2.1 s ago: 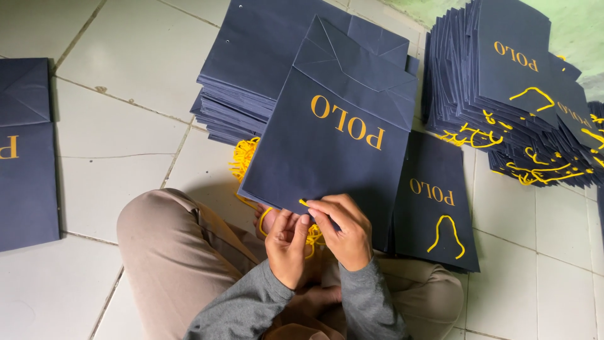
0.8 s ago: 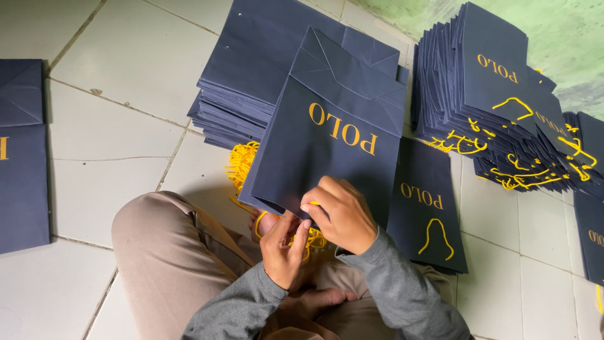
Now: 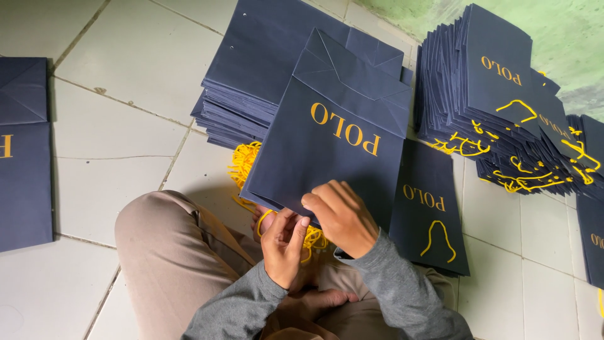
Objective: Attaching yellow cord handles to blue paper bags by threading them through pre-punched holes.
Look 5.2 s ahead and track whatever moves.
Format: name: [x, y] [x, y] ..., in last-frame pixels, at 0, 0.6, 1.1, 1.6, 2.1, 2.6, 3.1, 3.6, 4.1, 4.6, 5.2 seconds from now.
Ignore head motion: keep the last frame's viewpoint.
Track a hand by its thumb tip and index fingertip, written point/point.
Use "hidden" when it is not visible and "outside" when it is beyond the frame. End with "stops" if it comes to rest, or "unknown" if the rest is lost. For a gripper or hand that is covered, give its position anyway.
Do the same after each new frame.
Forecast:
yellow cord handle: [324, 201] [326, 204] [315, 203] [316, 198] [310, 200] [340, 205] [317, 231] [320, 240] [319, 242] [310, 243] [313, 237]
left hand: [306, 220]/[305, 214] [295, 213]/[303, 218] [295, 208]/[299, 204] [292, 208]/[294, 208] [308, 251]/[305, 257] [315, 211]/[321, 213] [314, 230]/[299, 225] [319, 229]/[302, 228] [321, 227]/[304, 231] [324, 226]/[313, 231] [318, 228]/[317, 211]
right hand: [313, 198]/[308, 205] [306, 201]/[310, 203] [312, 202]/[304, 198] [318, 217]/[328, 170] [314, 215]/[317, 177] [387, 224]/[384, 217] [353, 221]/[349, 217] [343, 219]/[340, 213] [351, 217]/[339, 217] [345, 214]/[336, 221] [332, 215]/[329, 216]

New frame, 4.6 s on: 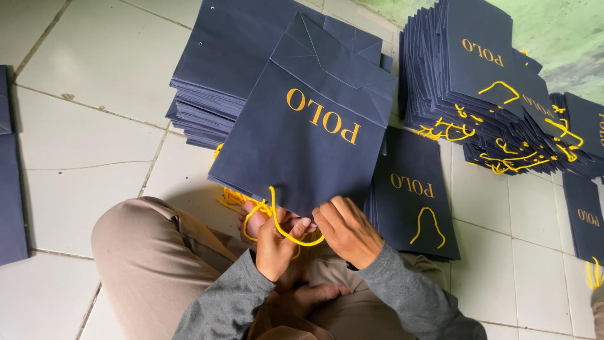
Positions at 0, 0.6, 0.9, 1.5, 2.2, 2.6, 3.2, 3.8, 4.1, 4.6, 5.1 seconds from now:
navy POLO paper bag: [311, 123] [311, 122] [311, 124] [313, 124] [313, 122] [313, 123] [315, 111] [308, 98] stops
yellow cord handle: [294, 239] [299, 233] [299, 236] [303, 230] [288, 227] [288, 214] [292, 199] [294, 160] [294, 159] [289, 161] [285, 164]
left hand: [308, 221]/[298, 227] [305, 223]/[303, 206] [305, 222]/[300, 202] [302, 224]/[301, 207] [302, 220]/[300, 198] [304, 215]/[297, 195] [309, 209]/[308, 201] [304, 231]/[301, 227] [298, 218]/[309, 218] [294, 206]/[295, 205] [293, 209]/[295, 205]
right hand: [327, 208]/[320, 215] [316, 209]/[313, 211] [320, 212]/[315, 215] [313, 214]/[315, 209] [320, 206]/[311, 208] [315, 207]/[315, 205] [335, 198]/[338, 177] [311, 229]/[308, 225] [304, 233]/[304, 232] [305, 204]/[299, 203] [300, 200]/[298, 198]

